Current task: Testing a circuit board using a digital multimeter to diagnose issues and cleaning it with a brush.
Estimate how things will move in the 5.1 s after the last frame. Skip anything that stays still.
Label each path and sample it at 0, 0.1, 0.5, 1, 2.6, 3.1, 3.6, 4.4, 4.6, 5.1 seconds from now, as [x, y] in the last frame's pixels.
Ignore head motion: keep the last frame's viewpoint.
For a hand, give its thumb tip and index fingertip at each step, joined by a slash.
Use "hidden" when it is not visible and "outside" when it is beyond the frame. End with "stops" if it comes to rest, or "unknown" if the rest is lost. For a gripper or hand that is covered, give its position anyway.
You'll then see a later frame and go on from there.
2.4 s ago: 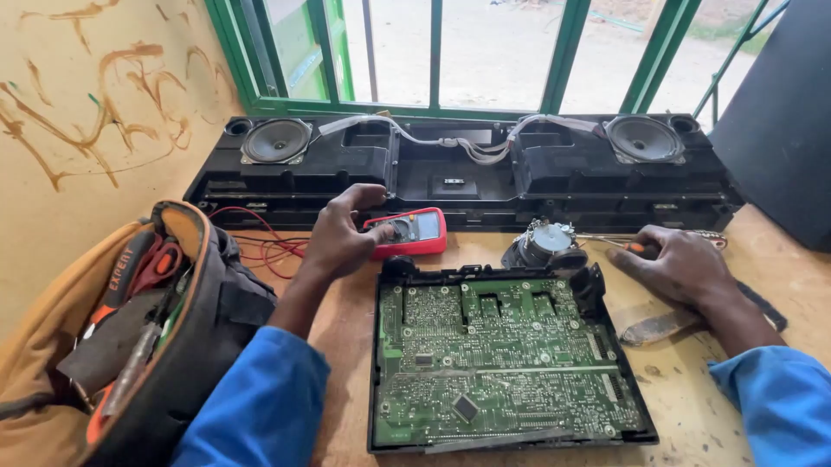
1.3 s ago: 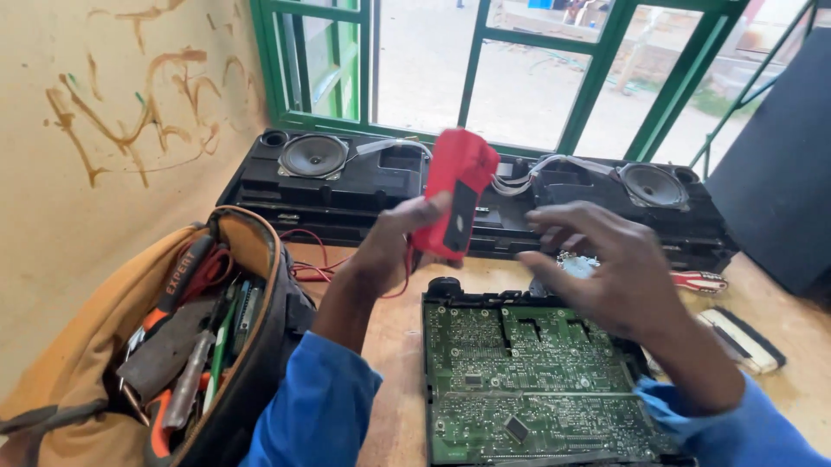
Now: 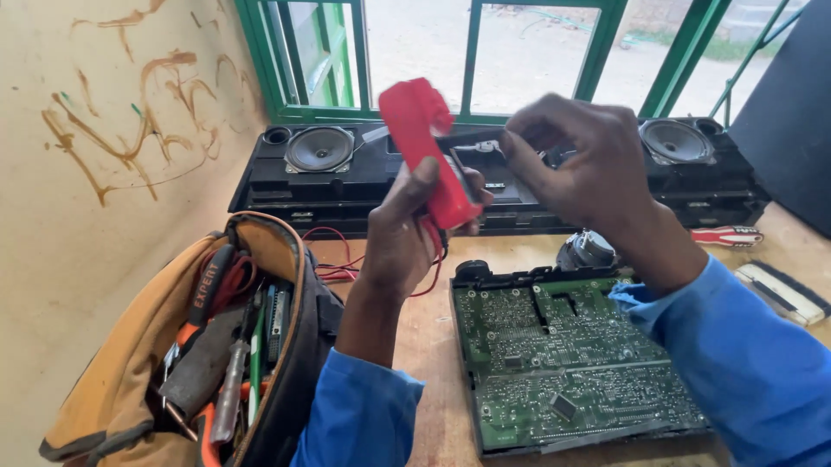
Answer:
red digital multimeter: [428, 153] [403, 150] [366, 138] [340, 131] [350, 173] [406, 224] [414, 229] [430, 225] stops
red test probe with lead: [332, 262] [332, 262] [322, 264] [315, 257] hidden hidden [725, 176] [711, 167] [726, 190] [749, 213]
black test probe with lead: hidden hidden hidden hidden hidden hidden [552, 256] [590, 255] [605, 245] [481, 167]
left hand: [432, 165]/[450, 151] [406, 166]/[416, 132] [362, 171]/[358, 112] [358, 164]/[327, 112] [395, 190]/[334, 175] [438, 240]/[395, 228] [392, 218]/[403, 216] [442, 206]/[438, 201] [497, 246]/[546, 234] [455, 119]/[469, 116]
right hand: [501, 137]/[509, 137] [483, 136]/[497, 138] [393, 297]/[385, 288] [377, 257]/[372, 275] unknown

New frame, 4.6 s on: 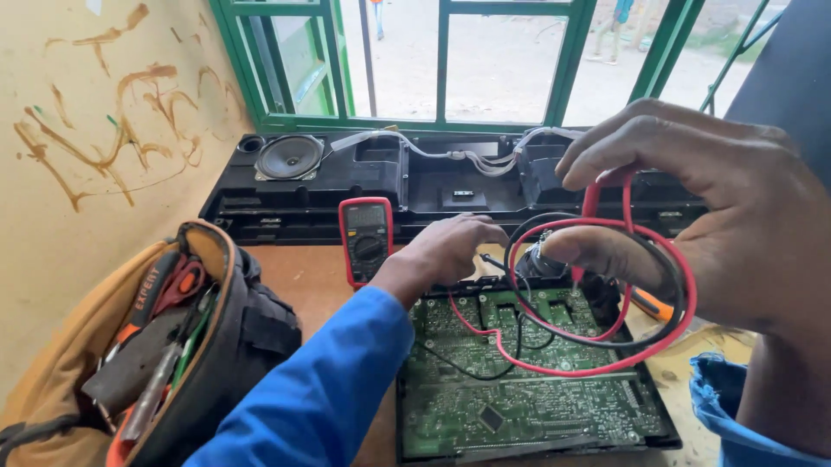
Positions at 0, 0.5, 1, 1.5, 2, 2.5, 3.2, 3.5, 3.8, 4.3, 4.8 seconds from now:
red test probe with lead: [591, 214] [639, 238] [399, 428] [408, 362] [404, 328] [461, 252] [391, 346] [439, 264] [504, 268] [465, 271] [384, 298]
black test probe with lead: [500, 265] [429, 178] [381, 107] [320, 15] [250, 43] [430, 219] [318, 161] [299, 159] [283, 162] [220, 143] [104, 74]
left hand: [459, 257]/[510, 245] [401, 131]/[414, 128] unknown
right hand: [543, 248]/[569, 182] [652, 277]/[610, 181] [625, 157]/[640, 158] [389, 380]/[399, 386] [414, 280]/[421, 307] [497, 143]/[499, 136] [649, 66]/[677, 77] [681, 49]/[701, 87] [696, 46]/[703, 86] [737, 91]/[717, 92] [650, 436]/[528, 352]

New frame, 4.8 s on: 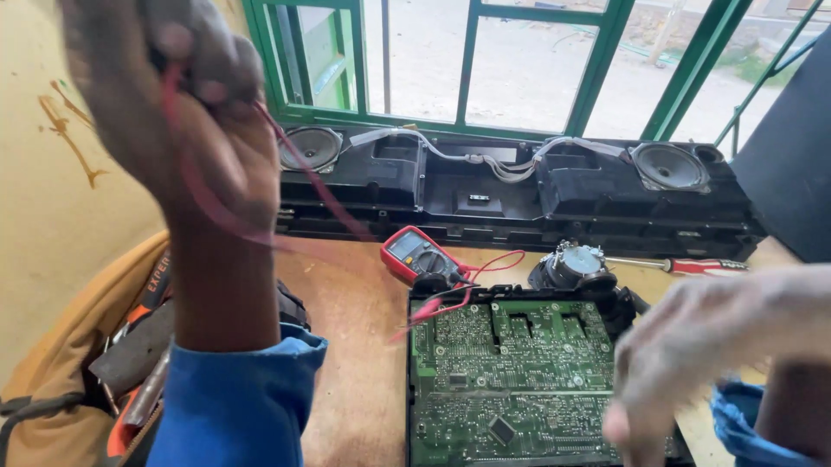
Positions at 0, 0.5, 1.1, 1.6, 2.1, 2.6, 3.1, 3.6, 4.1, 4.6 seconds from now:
red digital multimeter: [423, 259] [423, 259] [423, 259] [423, 259] [416, 258] [394, 225] [379, 215] [382, 215] [352, 202] [361, 227]
red test probe with lead: [426, 311] [392, 321] [454, 274] [670, 354] [462, 255] [462, 237] [444, 248] [439, 266] [489, 239] hidden
black test probe with lead: [162, 58] [78, 208] [69, 168] [286, 153] [367, 249] [354, 222] [352, 221] [355, 218] [317, 204] [331, 227]
left hand: outside/[167, 42] outside/[84, 40] [17, 2]/[68, 46] [294, 172]/[317, 181] [379, 245]/[394, 264] [360, 223]/[359, 224] [382, 218]/[398, 213] [377, 209]/[387, 211] [322, 210]/[332, 190] [333, 222]/[337, 207]
right hand: outside/[585, 384] [404, 345]/[403, 324] [441, 281]/[397, 244] [779, 208]/[728, 187] [452, 269]/[462, 271] [417, 247]/[425, 228] [396, 255]/[389, 215] [417, 241]/[398, 211] [458, 177]/[456, 172] unknown

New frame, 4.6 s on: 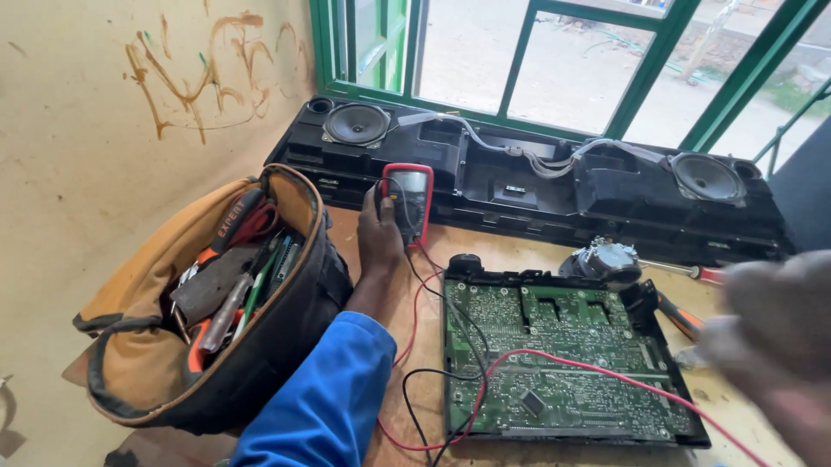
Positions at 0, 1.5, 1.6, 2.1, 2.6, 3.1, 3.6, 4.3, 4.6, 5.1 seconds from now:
red test probe with lead: hidden [585, 406] [612, 355] [573, 370] [570, 372] [586, 362] [610, 320] [607, 335] [589, 338] [585, 342]
black test probe with lead: [380, 201] [450, 288] [460, 295] [486, 326] [480, 336] [487, 319] [476, 295] [515, 298] stops
left hand: [384, 197]/[387, 183] [457, 250]/[485, 271] [466, 258]/[490, 284] [519, 319]/[525, 315] [522, 328]/[526, 326] [518, 319]/[523, 308] [509, 296]/[509, 293] [538, 298]/[545, 291] stops

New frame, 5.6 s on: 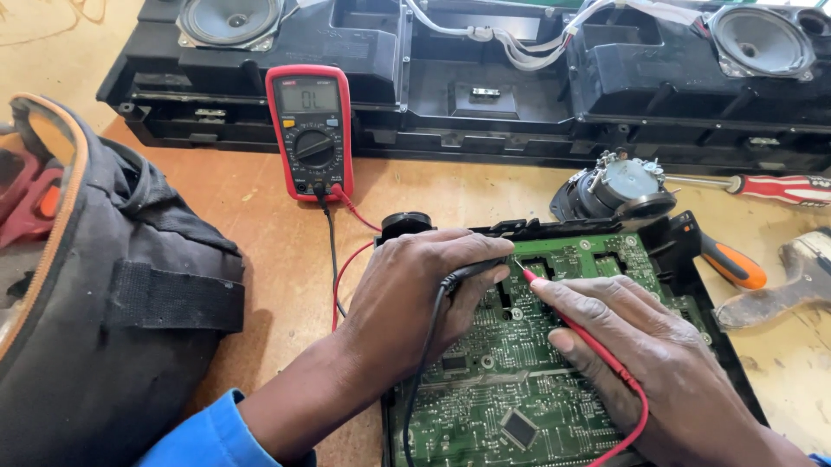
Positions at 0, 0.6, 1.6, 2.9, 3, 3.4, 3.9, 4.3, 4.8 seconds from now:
black test probe with lead: [474, 270] [477, 271] [476, 274] [473, 289] [473, 288] [473, 289] [476, 291] stops
left hand: [505, 270]/[516, 253] [508, 273]/[519, 255] [504, 280]/[509, 267] [501, 288]/[514, 279] [502, 288]/[515, 278] [502, 290]/[513, 277] [505, 291]/[514, 278] [506, 293]/[516, 283] [505, 292]/[518, 284]
right hand: [562, 342]/[538, 281] [561, 343]/[536, 279] [568, 336]/[542, 283] [566, 335]/[542, 283] [564, 335]/[541, 283] [560, 333]/[538, 277] [561, 331]/[540, 282] [560, 328]/[537, 275] [573, 330]/[549, 275]

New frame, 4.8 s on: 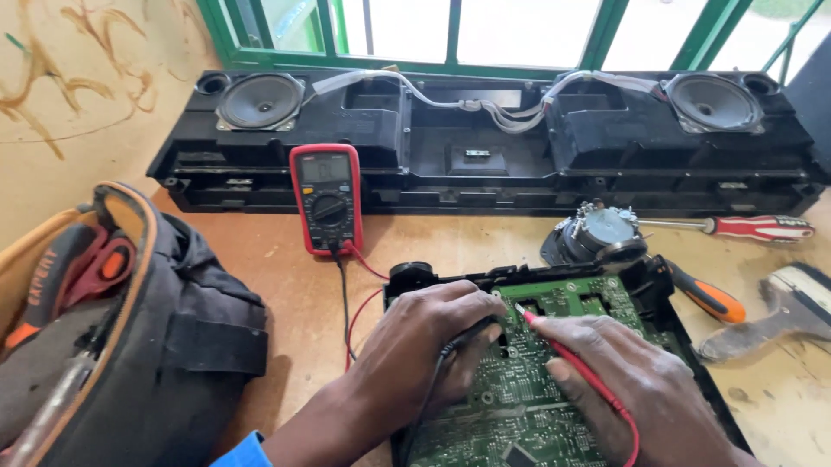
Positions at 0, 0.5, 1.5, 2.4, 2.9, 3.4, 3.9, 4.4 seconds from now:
red test probe with lead: [571, 362] [663, 327] [636, 330] [633, 331] [638, 330] stops
black test probe with lead: [470, 335] [507, 298] [511, 309] [513, 308] stops
left hand: [495, 330]/[508, 322] [541, 302]/[545, 292] [548, 307]/[554, 297] stops
right hand: [560, 363]/[536, 313] [619, 324]/[603, 298] [604, 333]/[580, 297] [603, 337]/[581, 298] [610, 332]/[588, 299] [608, 336]/[583, 302] stops

